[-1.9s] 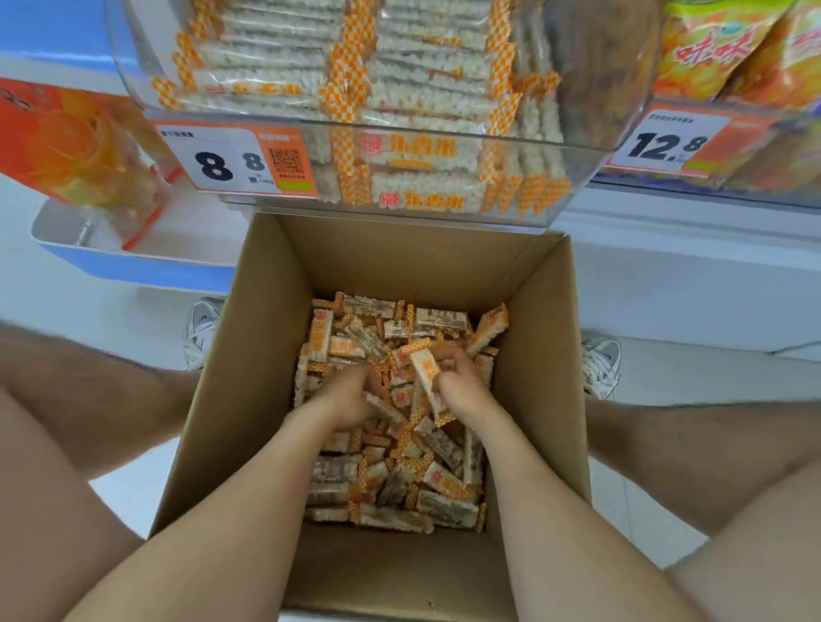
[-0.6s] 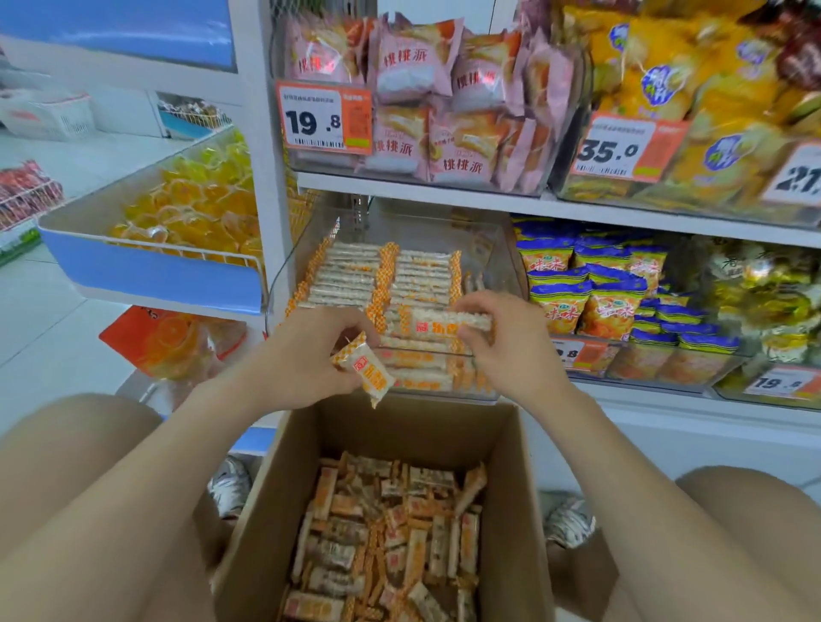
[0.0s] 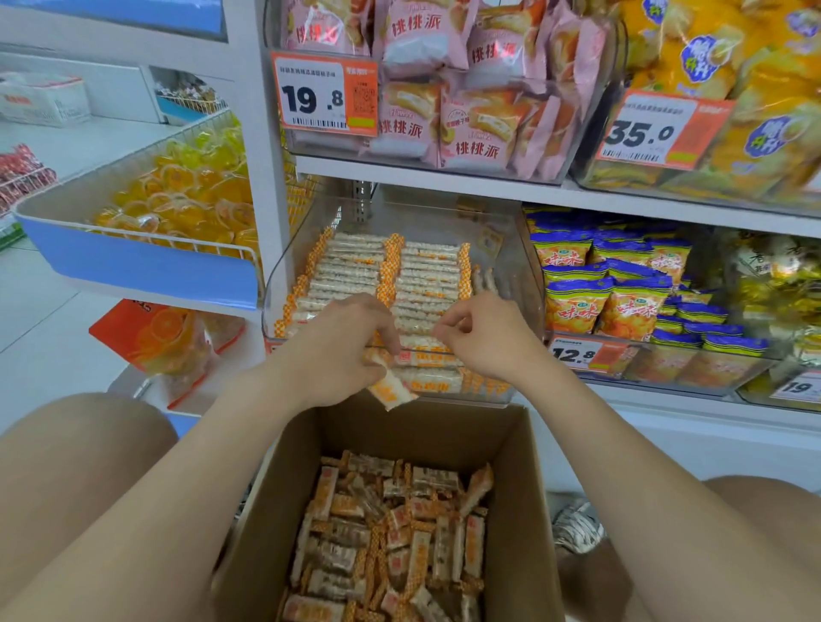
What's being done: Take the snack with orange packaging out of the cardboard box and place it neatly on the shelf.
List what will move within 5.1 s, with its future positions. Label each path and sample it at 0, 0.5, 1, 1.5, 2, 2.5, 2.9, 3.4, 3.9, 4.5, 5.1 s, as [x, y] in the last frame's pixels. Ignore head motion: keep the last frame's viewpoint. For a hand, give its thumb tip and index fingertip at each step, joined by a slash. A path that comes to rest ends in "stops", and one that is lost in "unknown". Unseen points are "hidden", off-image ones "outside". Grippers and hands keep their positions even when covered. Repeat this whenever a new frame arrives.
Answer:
orange-and-white snack bar: [422, 344] [422, 362] stops
orange-and-white snack bar: [387, 383] [414, 344] [419, 345] [421, 345] hidden hidden hidden hidden hidden hidden hidden
orange-and-white snack bar: hidden hidden hidden hidden hidden hidden hidden outside [405, 524] [447, 439] [467, 381]
orange-and-white snack bar: hidden hidden hidden hidden hidden hidden hidden hidden hidden [373, 467] [392, 388]
left hand: [384, 367]/[400, 354] [388, 351]/[401, 320] [392, 350]/[405, 326] [385, 358]/[388, 316] [391, 375]/[375, 303] [388, 480]/[386, 469] [341, 580]/[344, 583] outside [368, 560]/[361, 540] [364, 490]/[378, 432] [393, 417]/[431, 355]
right hand: [439, 324]/[435, 333] [438, 340]/[446, 340] [439, 340]/[461, 327] [462, 340]/[454, 317] [407, 326]/[436, 298] [420, 516]/[417, 531] [418, 570]/[414, 573] outside [412, 517]/[424, 501] [469, 429]/[471, 432] [447, 387]/[488, 335]

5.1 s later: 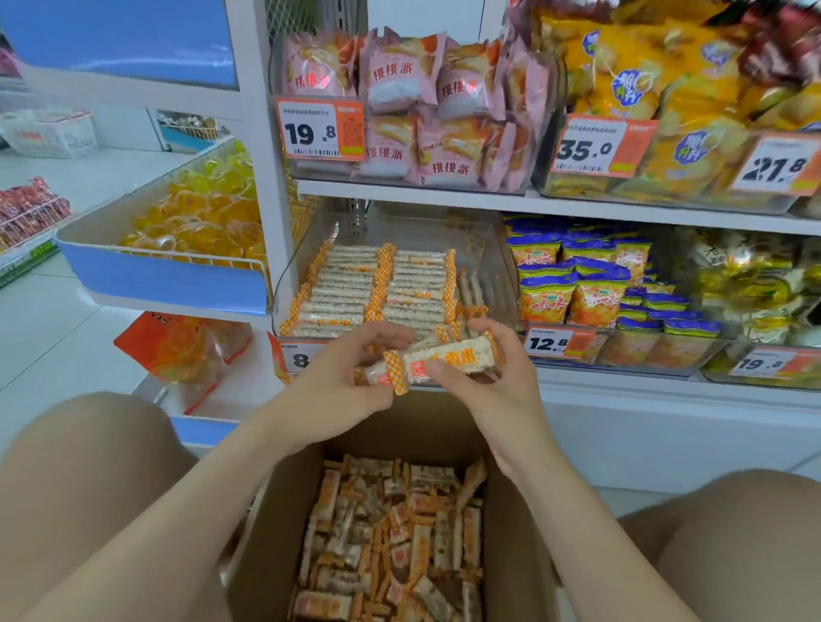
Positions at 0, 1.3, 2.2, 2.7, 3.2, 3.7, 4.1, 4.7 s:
orange-and-white snack bar: hidden hidden hidden hidden [422, 602] [430, 530] [442, 472] [444, 393]
orange-and-white snack bar: hidden hidden hidden hidden hidden [376, 536] [388, 481] [397, 410]
left hand: [387, 394]/[416, 340] [436, 298]/[434, 276] [388, 493]/[381, 491] [355, 614]/[369, 595] outside [399, 501]/[384, 504] [396, 457]/[403, 469] [402, 432]/[425, 397]
right hand: [430, 366]/[464, 322] [476, 277]/[468, 269] [430, 493]/[428, 491] [439, 575]/[433, 576] outside [433, 487]/[435, 480] [441, 426]/[435, 421] [439, 368]/[434, 340]

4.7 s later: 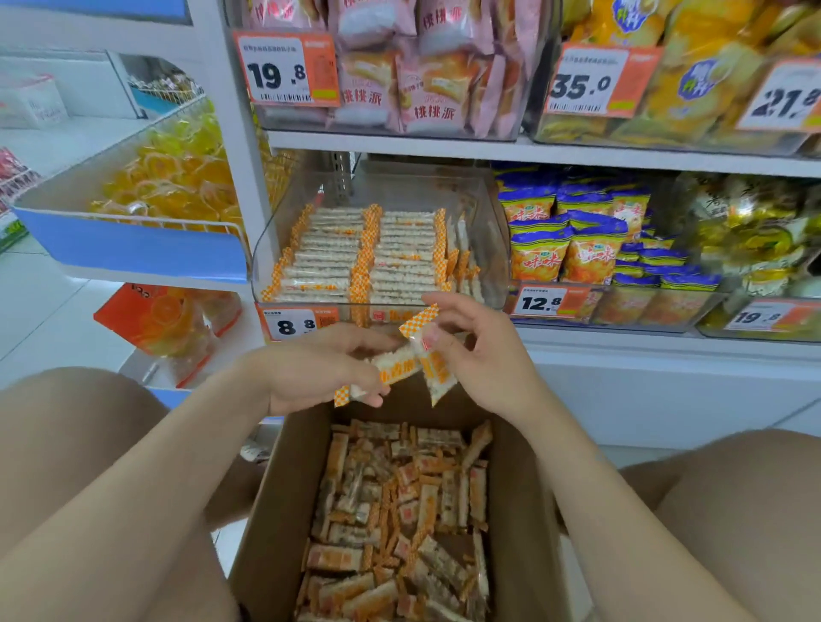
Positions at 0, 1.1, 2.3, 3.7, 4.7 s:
orange-and-white snack bar: [432, 354] [478, 240] hidden hidden hidden
orange-and-white snack bar: hidden hidden hidden [457, 490] [460, 468]
left hand: [389, 394]/[413, 358] [442, 277]/[445, 246] [417, 469]/[416, 468] [419, 522]/[425, 500] [430, 472]/[434, 444]
right hand: [426, 328]/[421, 300] [477, 265]/[494, 257] [457, 460]/[464, 464] [449, 458]/[437, 470] [449, 438]/[447, 438]

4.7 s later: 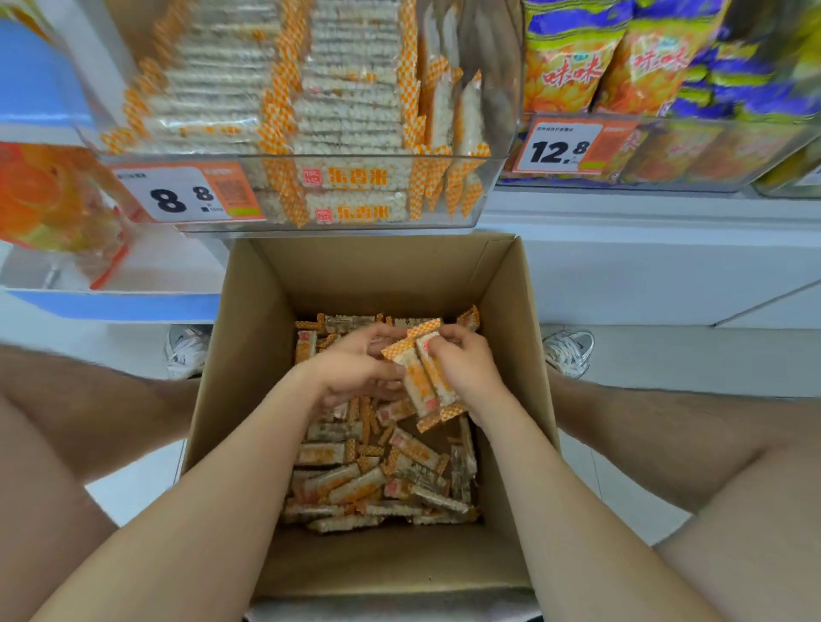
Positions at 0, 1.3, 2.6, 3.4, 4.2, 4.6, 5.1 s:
orange-and-white snack bar: [439, 369] [516, 65] [515, 35] outside hidden hidden hidden
left hand: [404, 375]/[408, 343] [443, 121]/[472, 116] [467, 42]/[465, 37] [409, 14]/outside [466, 43]/[452, 5] [453, 11]/[455, 16] [471, 82]/[461, 30]
right hand: [426, 338]/[424, 336] [515, 124]/[526, 68] [455, 99]/[487, 76] [498, 10]/outside [503, 4]/outside [502, 22]/outside [507, 5]/[511, 19]

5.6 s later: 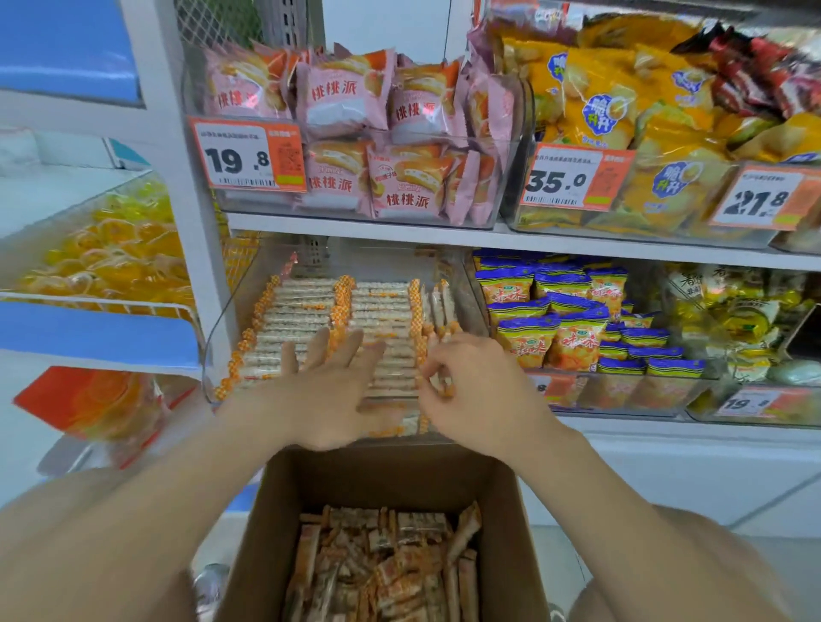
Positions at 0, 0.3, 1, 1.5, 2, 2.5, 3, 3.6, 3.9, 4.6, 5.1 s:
small stack of orange-and-white snack bars: hidden hidden hidden [386, 566] [381, 581] [397, 571] [367, 558] [351, 531] [322, 368] [306, 277] [299, 282]
clear plastic shelf bin: [344, 340] [342, 341] [359, 337] [361, 349] stops
left hand: [395, 405]/[383, 339] [264, 428]/[341, 372] [324, 465]/[339, 440] [349, 577]/[359, 535] [359, 605]/[369, 554] [393, 582]/[383, 573] [339, 563]/[357, 542] [338, 486]/[344, 480] [297, 356]/[310, 335] [269, 341]/[242, 306] [270, 343]/[246, 315]
right hand: [424, 380]/[426, 382] [422, 392]/[428, 385] [411, 467]/[402, 460] [406, 587]/[425, 568] [405, 612]/[397, 556] [396, 610]/[391, 590] [374, 558]/[372, 541] [342, 520]/[344, 499] [339, 382]/[339, 339] [340, 291]/[329, 265] [349, 297]/[314, 255]

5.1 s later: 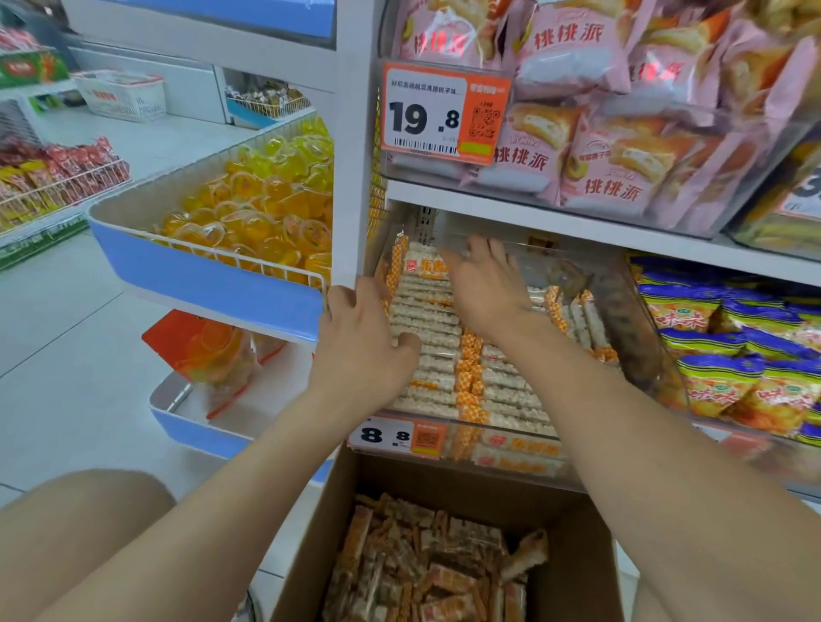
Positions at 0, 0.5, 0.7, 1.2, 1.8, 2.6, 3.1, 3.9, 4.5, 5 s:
orange-and-white snack bar: hidden hidden hidden hidden hidden [408, 614] outside [430, 619] [441, 535] [484, 338]
orange-and-white snack bar: hidden hidden hidden hidden hidden hidden outside [472, 612] [453, 540] [475, 355]
left hand: [408, 332]/[385, 296] [428, 405]/[429, 399] [415, 597]/[410, 588] outside/[440, 607] outside outside/[402, 597] outside/[368, 600] outside/[428, 586] [470, 566]/[471, 508] [411, 323]/[387, 285]
right hand: [478, 290]/[448, 238] [472, 385]/[454, 380] [470, 566]/[465, 575] [502, 602]/[495, 594] [513, 611]/[508, 617] outside outside/[429, 621] [485, 580]/[468, 601] [470, 525]/[451, 505] [482, 379]/[499, 315]

